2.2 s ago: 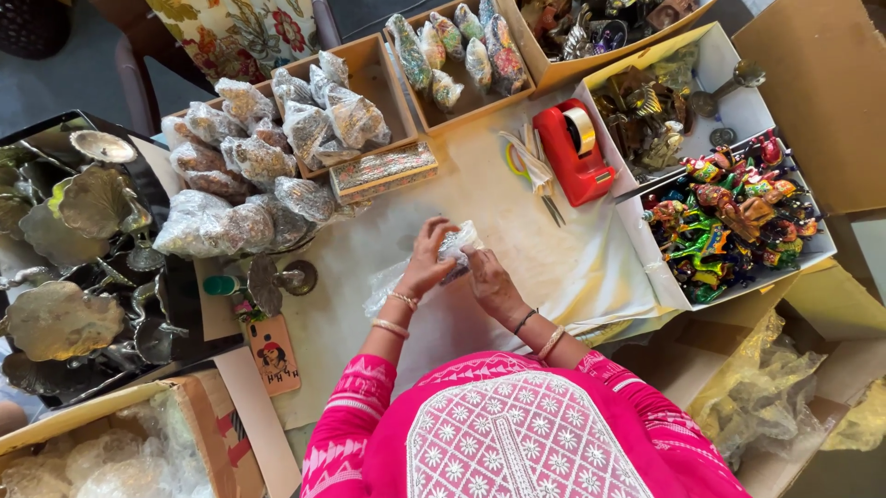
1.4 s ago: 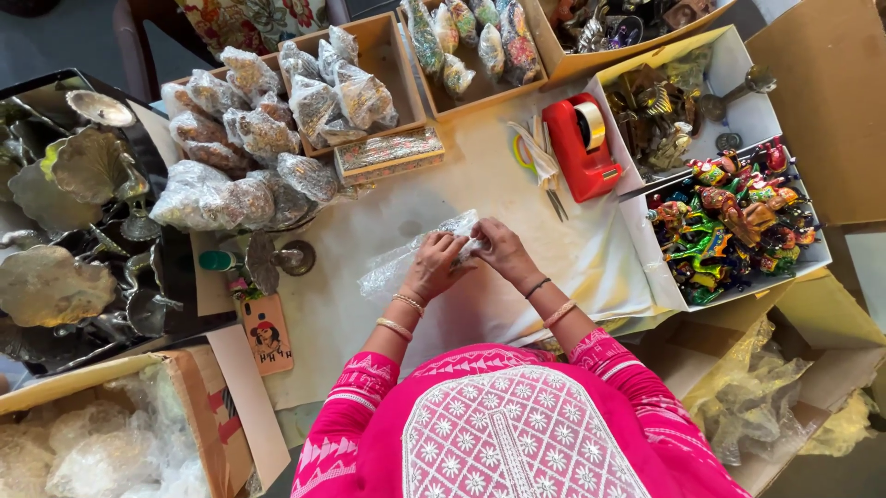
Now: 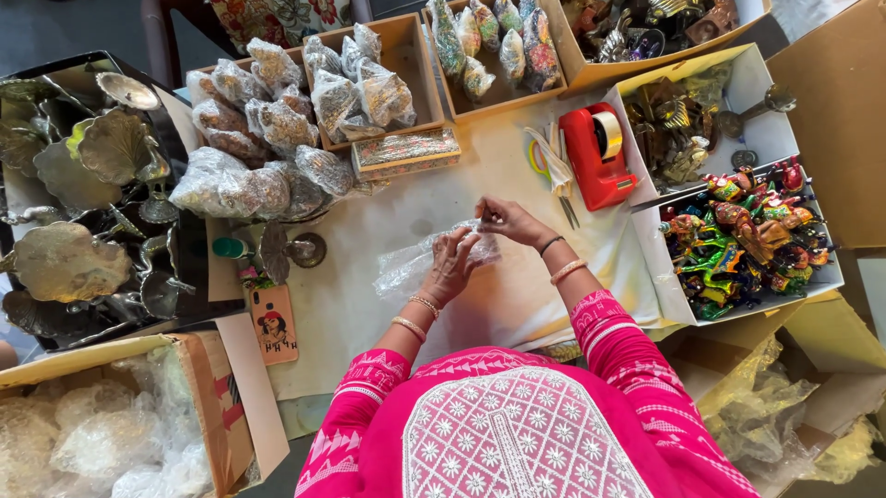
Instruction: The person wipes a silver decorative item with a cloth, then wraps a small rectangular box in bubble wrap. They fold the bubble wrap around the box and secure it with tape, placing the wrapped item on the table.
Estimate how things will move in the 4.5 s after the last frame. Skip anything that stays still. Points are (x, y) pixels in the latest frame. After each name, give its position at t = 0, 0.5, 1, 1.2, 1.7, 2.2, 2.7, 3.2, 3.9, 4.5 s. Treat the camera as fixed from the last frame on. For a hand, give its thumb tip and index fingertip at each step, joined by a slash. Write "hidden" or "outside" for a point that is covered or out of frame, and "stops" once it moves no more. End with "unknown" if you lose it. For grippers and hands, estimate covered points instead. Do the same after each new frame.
small silver box in bubble wrap: (458, 246) (459, 245) (461, 246) (463, 243) (461, 242) (460, 240) (461, 240) (461, 240) (461, 235) (460, 221)
left hand: (477, 261)/(476, 233) (476, 262)/(474, 236) (479, 260)/(476, 237) (477, 261)/(480, 240) (474, 256)/(476, 244) (478, 260)/(477, 242) (471, 268)/(474, 250) (474, 273)/(475, 248) (464, 261)/(472, 239) (462, 248)/(471, 226)
right hand: (477, 227)/(478, 222) (480, 235)/(479, 230) (479, 238)/(477, 230) (474, 234)/(474, 220) (493, 225)/(492, 219) (485, 251)/(489, 248) (484, 275)/(481, 255) (489, 269)/(484, 240) (484, 254)/(494, 217) (584, 217)/(585, 203)

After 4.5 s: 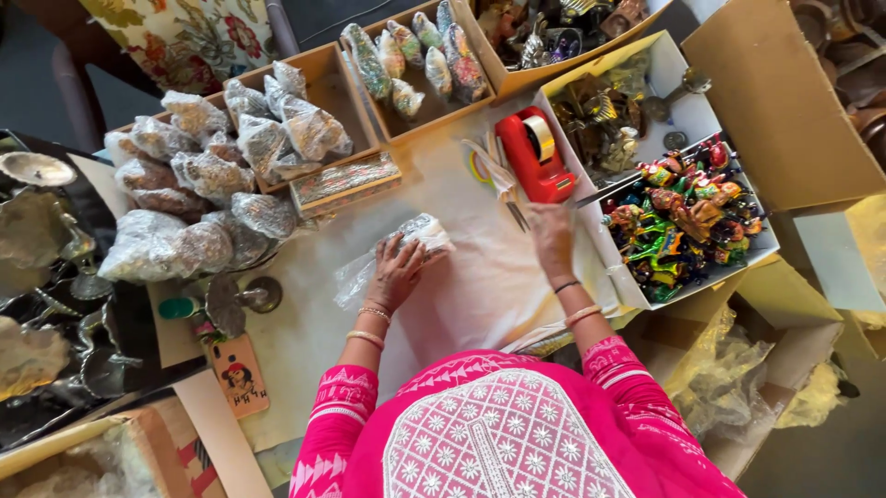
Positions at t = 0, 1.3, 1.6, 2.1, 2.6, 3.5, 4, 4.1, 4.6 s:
small silver box in bubble wrap: (414, 242) (414, 242) (414, 248) (406, 246) (404, 245) (399, 248) (396, 254) stops
left hand: (420, 268)/(424, 245) (420, 267)/(422, 244) (420, 269)/(422, 247) (419, 271)/(419, 250) (417, 273)/(418, 250) (414, 274)/(412, 253) (379, 287)/(370, 276) (374, 279)/(369, 274) (378, 310)/(356, 290)
right hand: (531, 221)/(529, 207) (566, 190)/(575, 188) (546, 220)/(549, 221) (426, 241)/(434, 242) (419, 250)/(431, 233) (414, 251)/(405, 238) (418, 256)/(388, 250) (414, 257)/(386, 256) (403, 272)/(387, 263)

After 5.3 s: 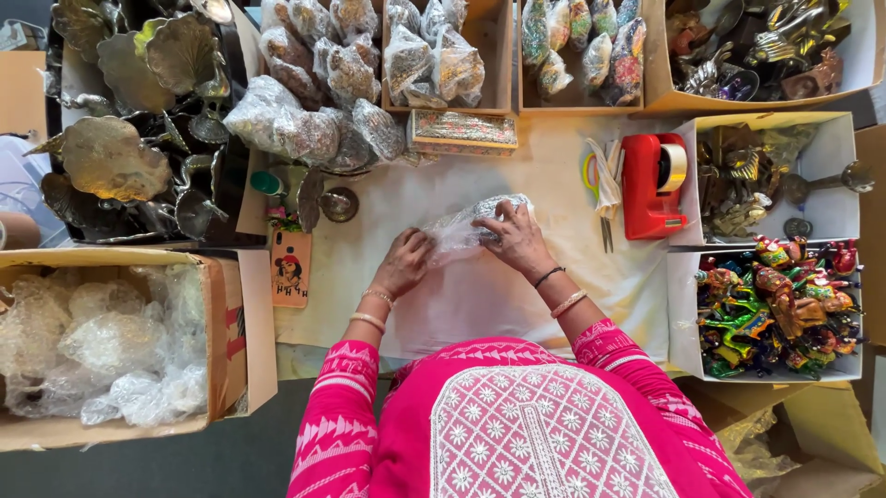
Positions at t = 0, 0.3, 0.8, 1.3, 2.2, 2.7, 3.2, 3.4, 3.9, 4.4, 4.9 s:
small silver box in bubble wrap: (480, 224) (481, 223) (490, 215) (504, 213) (498, 218) stops
left hand: (425, 259)/(431, 242) (437, 275)/(433, 244) (453, 236)/(462, 230) (494, 234)/(498, 226) (484, 232)/(487, 210) (488, 231)/(488, 205) (492, 236)/(489, 208) (493, 234)/(492, 206) (493, 234)/(490, 209) (494, 233)/(491, 209) (479, 223)/(473, 182)
right hand: (483, 243)/(475, 225) (482, 242)/(474, 225) (483, 240)/(476, 222) (484, 248)/(490, 229) (496, 225)/(500, 212) (498, 215)/(502, 205) (497, 212)/(504, 210) (499, 210)/(503, 206) (498, 211)/(500, 202) stops

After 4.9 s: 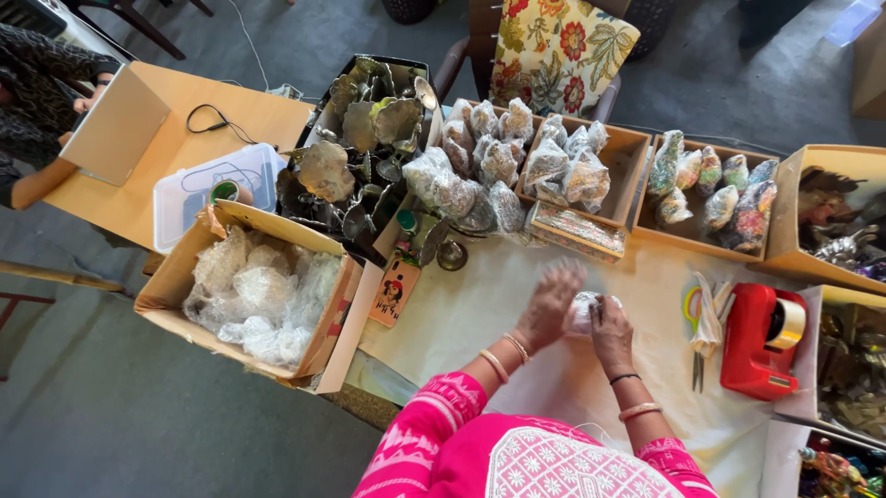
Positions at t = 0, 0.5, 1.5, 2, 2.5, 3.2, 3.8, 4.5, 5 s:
left hand: (575, 307)/(582, 268) (516, 228)/(513, 194) (584, 329)/(581, 299) (579, 328)/(582, 302) (581, 331)/(586, 305) (586, 330)/(589, 299) (596, 340)/(592, 299) (594, 345)/(593, 300) (588, 348)/(595, 303)
right hand: (592, 304)/(597, 298) (589, 306)/(594, 301) (587, 316)/(591, 297) (589, 330)/(589, 309) (584, 280)/(588, 257) (593, 329)/(598, 313) stops

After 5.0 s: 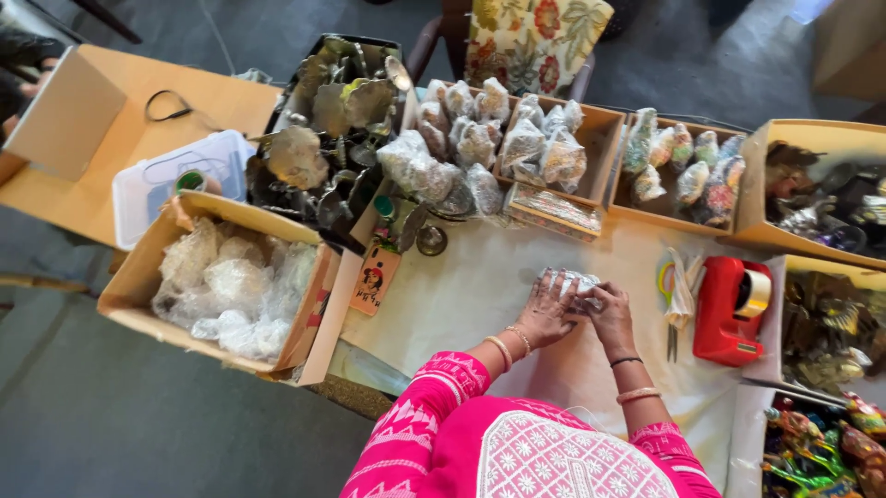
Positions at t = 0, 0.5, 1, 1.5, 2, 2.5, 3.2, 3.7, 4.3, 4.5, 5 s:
left hand: (572, 322)/(576, 277) (574, 323)/(577, 277) (572, 322)/(575, 276) (572, 323)/(573, 275) (568, 318)/(573, 287) (567, 329)/(573, 294) (565, 328)/(576, 296) (565, 326)/(577, 295) (567, 330)/(575, 297) (566, 330)/(577, 298) (569, 327)/(574, 287)

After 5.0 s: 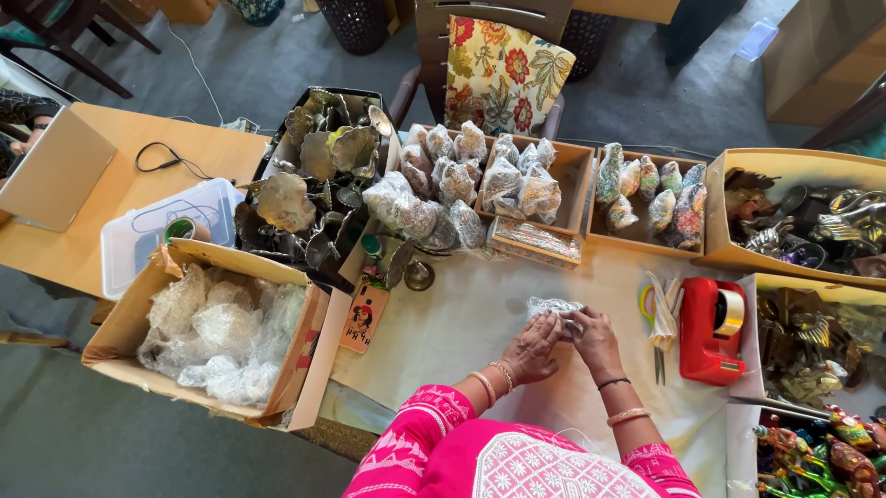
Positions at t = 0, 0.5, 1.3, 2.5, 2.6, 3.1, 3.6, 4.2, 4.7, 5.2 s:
left hand: (556, 359)/(559, 318) (549, 358)/(559, 322) (549, 354)/(558, 321) (534, 317)/(536, 303) (535, 316)/(536, 301) (541, 316)/(544, 305) (543, 317)/(543, 312) (555, 323)/(554, 316) (553, 321)/(557, 317) (542, 319)/(547, 312)

